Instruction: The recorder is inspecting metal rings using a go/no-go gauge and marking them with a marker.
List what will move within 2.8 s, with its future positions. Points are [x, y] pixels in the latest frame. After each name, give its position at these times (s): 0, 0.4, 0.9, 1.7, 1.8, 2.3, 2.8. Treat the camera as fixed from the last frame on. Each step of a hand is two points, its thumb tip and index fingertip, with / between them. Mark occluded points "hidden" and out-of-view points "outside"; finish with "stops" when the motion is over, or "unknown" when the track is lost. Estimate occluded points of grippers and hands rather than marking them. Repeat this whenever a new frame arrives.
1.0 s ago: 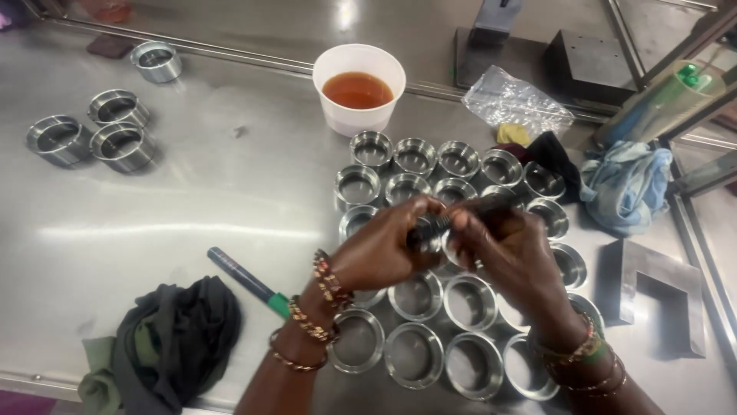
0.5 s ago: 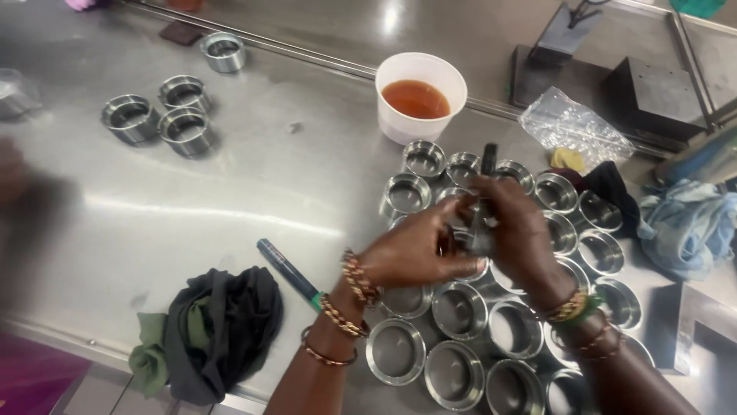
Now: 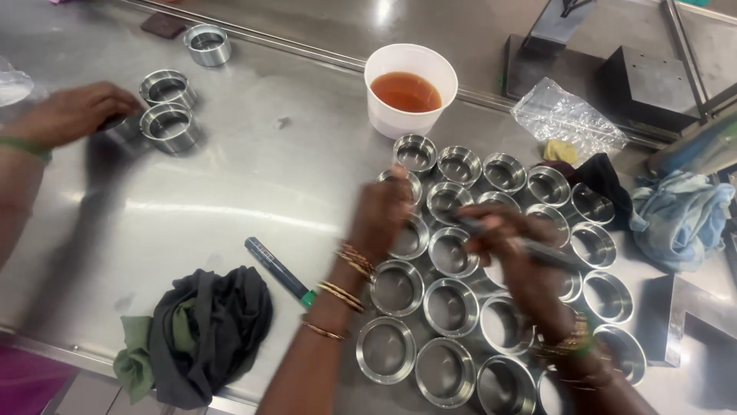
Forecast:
black marker pen: [512, 241] [459, 156] [462, 173] [548, 171] [535, 179] [587, 198] [657, 187]
left hand: [403, 175]/[404, 212] [345, 155]/[361, 198] [325, 150]/[345, 192] [321, 152]/[341, 193] [319, 152]/[340, 193] [317, 153]/[339, 193] [311, 150]/[332, 194]
right hand: [486, 217]/[469, 211] [444, 154]/[447, 135] [443, 169]/[442, 149] [529, 169]/[532, 149] [527, 177]/[528, 156] [575, 194]/[575, 176] [636, 180]/[636, 157]

